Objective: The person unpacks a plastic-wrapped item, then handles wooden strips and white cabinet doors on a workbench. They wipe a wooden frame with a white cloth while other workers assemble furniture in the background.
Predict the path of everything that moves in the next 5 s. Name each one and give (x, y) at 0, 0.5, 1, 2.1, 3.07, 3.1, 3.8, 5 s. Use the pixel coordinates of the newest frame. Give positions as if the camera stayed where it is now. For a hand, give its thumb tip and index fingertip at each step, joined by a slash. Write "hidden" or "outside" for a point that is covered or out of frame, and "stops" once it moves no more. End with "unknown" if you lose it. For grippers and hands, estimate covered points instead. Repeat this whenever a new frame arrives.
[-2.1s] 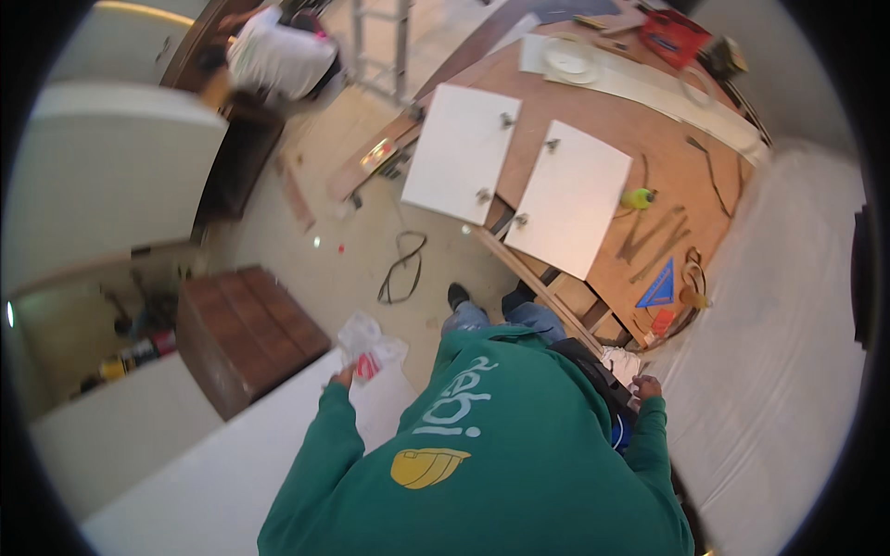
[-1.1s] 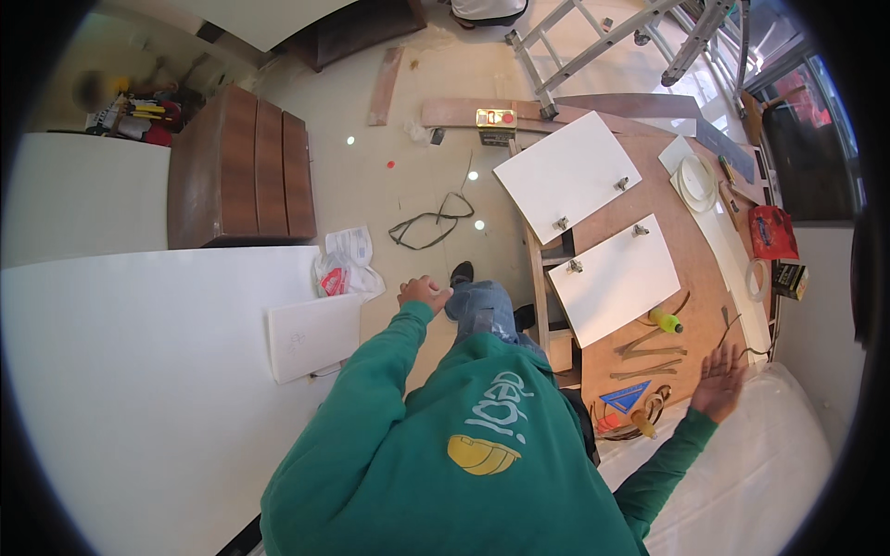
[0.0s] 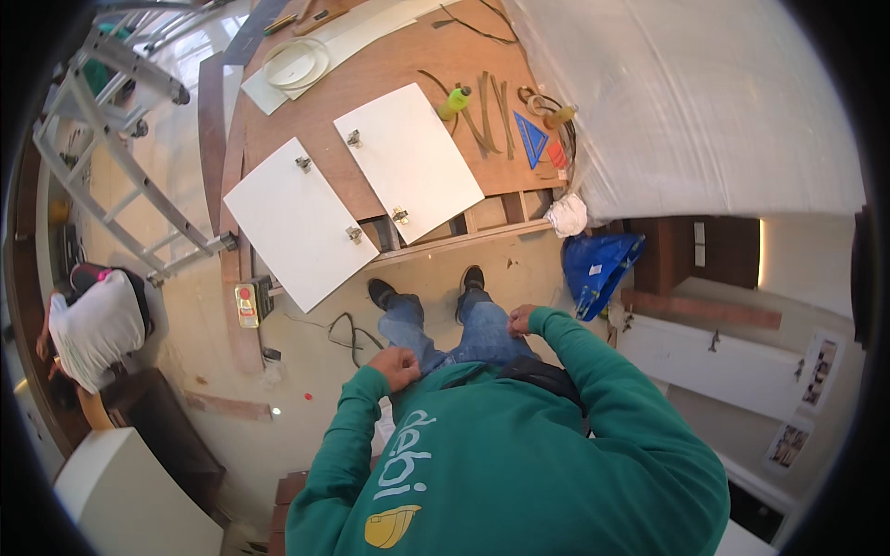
white and dark brown cabinet door with hinges: (409, 160) (409, 160) (409, 160) (409, 160) (409, 160) (409, 160) (409, 157) (420, 196)
left hand: (415, 373)/(410, 372) (411, 367)/(410, 363) (439, 383)/(436, 380) (465, 258)/(462, 246) (398, 238)/(383, 230) (396, 235)/(380, 228) (395, 222)/(393, 223) (396, 259)/(388, 255)
right hand: (511, 332)/(512, 334) (518, 361)/(516, 365) (532, 349)/(527, 350) (478, 231)/(481, 228) (483, 222)/(485, 221) (485, 218)/(485, 217) (481, 172)/(482, 175) (482, 220)/(485, 225)

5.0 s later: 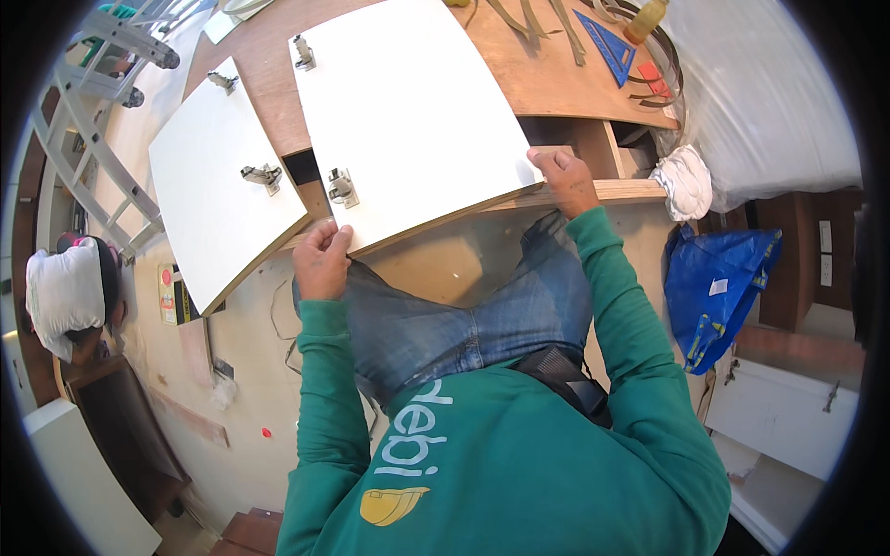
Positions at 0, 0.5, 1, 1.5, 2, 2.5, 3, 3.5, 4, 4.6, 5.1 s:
brown edge banding strip: hidden hidden hidden (504, 7) outside (604, 238) (494, 282) (478, 292) (465, 278) (547, 238) (600, 236)
left hand: (347, 226)/(342, 223) (341, 241)/(327, 239) (330, 249)/(323, 249) (299, 275)/(288, 264) (304, 247)/(289, 230) (622, 295)/(603, 232) (501, 279)/(486, 263) (488, 288)/(486, 282) (427, 272)/(428, 271) (436, 264)/(436, 240) (395, 278)/(394, 264)
right hand: (532, 155)/(538, 172) (530, 192)/(537, 189) (530, 198)/(538, 201) (541, 41)/(561, 44) (681, 27)/(676, 24) (670, 301)/(670, 211) (516, 292)/(487, 255) (498, 299)/(474, 267) (519, 293)/(489, 246) (562, 244)/(551, 238) (669, 171)/(643, 165)

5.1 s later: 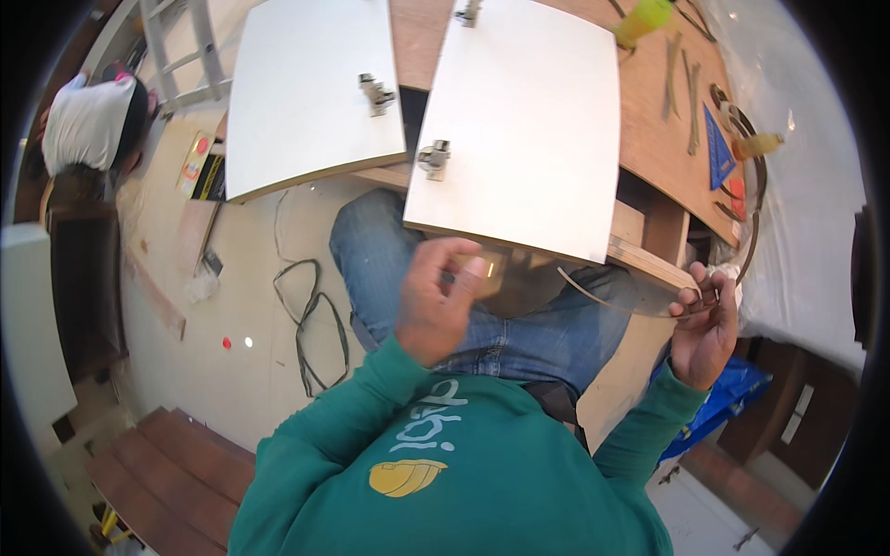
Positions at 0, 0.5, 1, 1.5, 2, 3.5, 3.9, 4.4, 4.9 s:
white and dark brown cabinet door with hinges: (521, 125) (525, 123) (523, 121) (522, 123) (523, 119) outside outside outside outside
brown edge banding strip: (667, 314) (708, 231) (679, 228) (632, 228) (625, 234) hidden hidden hidden hidden
left hand: (476, 263)/(475, 248) (411, 191)/(382, 183) (404, 205)/(396, 210) (414, 202)/(418, 210) (416, 208)/(418, 210) unknown
right hand: (735, 289)/(718, 273) (686, 247)/(686, 229) (653, 233)/(654, 231) (609, 242)/(612, 242) (603, 246)/(607, 248) unknown

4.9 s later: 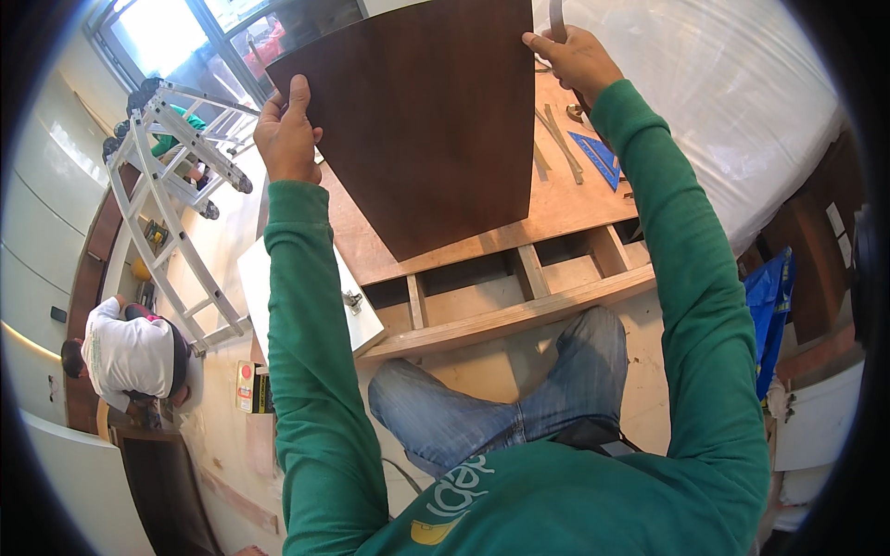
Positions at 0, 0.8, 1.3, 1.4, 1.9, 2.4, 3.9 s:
white and dark brown cabinet door with hinges: (424, 122) (426, 123) (415, 113) (418, 109) (414, 80) (426, 94) (333, 91)
brown edge banding strip: (558, 25) (642, 2) (582, 22) (578, 35) outside outside (347, 34)
left hand: (303, 77)/(289, 93) (294, 76)/(283, 86) (300, 81)/(286, 105) (313, 82)/(291, 114) (322, 83)/(313, 116) (305, 102)/(304, 131) (306, 76)/(305, 128)
right hand: (527, 39)/(542, 47) (640, 14)/(641, 3) (602, 11)/(618, 38) (603, 17)/(624, 45) outside outside (343, 13)/(347, 7)

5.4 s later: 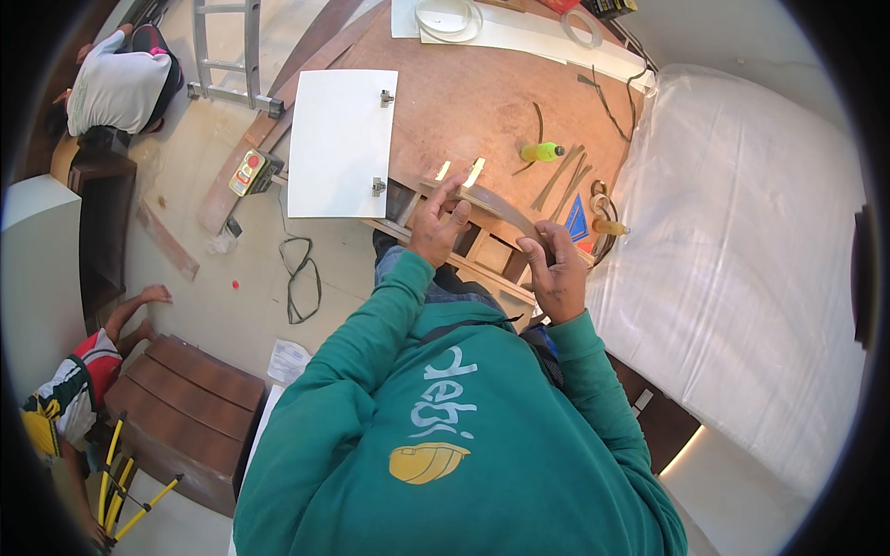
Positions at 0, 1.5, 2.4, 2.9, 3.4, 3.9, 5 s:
white and dark brown cabinet door with hinges: (487, 220) (487, 219) (488, 212) (491, 204) stops
brown edge banding strip: (515, 218) (520, 219) (513, 206) (516, 202) (514, 196) stops
left hand: (470, 203)/(463, 178) (468, 198)/(469, 185) (480, 193)/(473, 173) (474, 183)/(471, 171) (472, 175)/(470, 167) (470, 171)/(469, 162) (476, 178)/(469, 164)
right hand: (525, 241)/(537, 231) (518, 227)/(530, 215) (521, 218)/(530, 205) (522, 213)/(529, 200) (521, 208)/(529, 195) stops

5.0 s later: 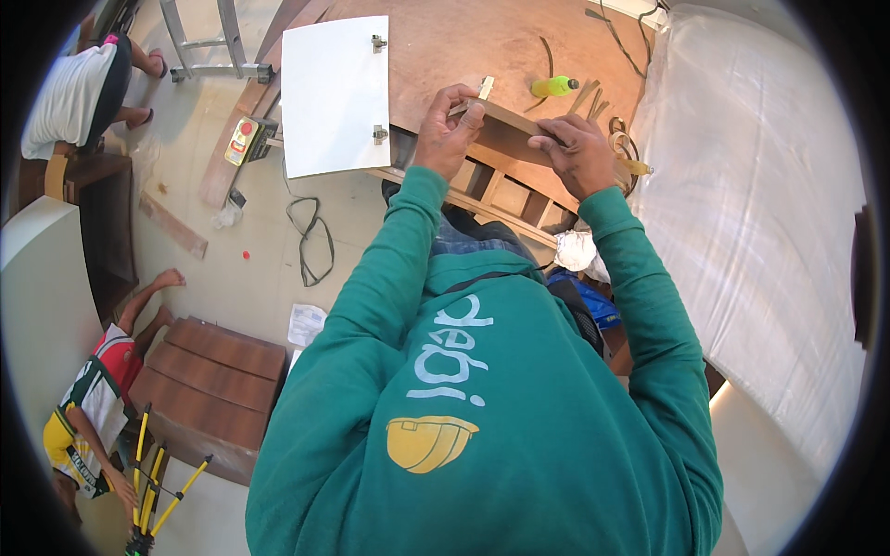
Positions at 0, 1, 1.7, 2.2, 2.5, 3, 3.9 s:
white and dark brown cabinet door with hinges: (503, 138) (516, 144) (525, 140) (524, 138) (528, 140) (533, 141) (550, 149)
brown edge banding strip: (526, 126) (532, 131) (549, 131) (552, 131) (558, 136) (563, 137) (580, 146)
left hand: (484, 110)/(475, 95) (503, 116)/(481, 97) (503, 107)/(478, 90) (498, 105)/(476, 88) (495, 105)/(473, 87) (489, 101)/(467, 85) (486, 98)/(465, 84)
right hand: (534, 141)/(542, 125) (537, 145)/(547, 129) (558, 147)/(557, 126) (567, 150)/(566, 133) (582, 161)/(582, 142) (589, 164)/(590, 147) (611, 178)/(611, 158)

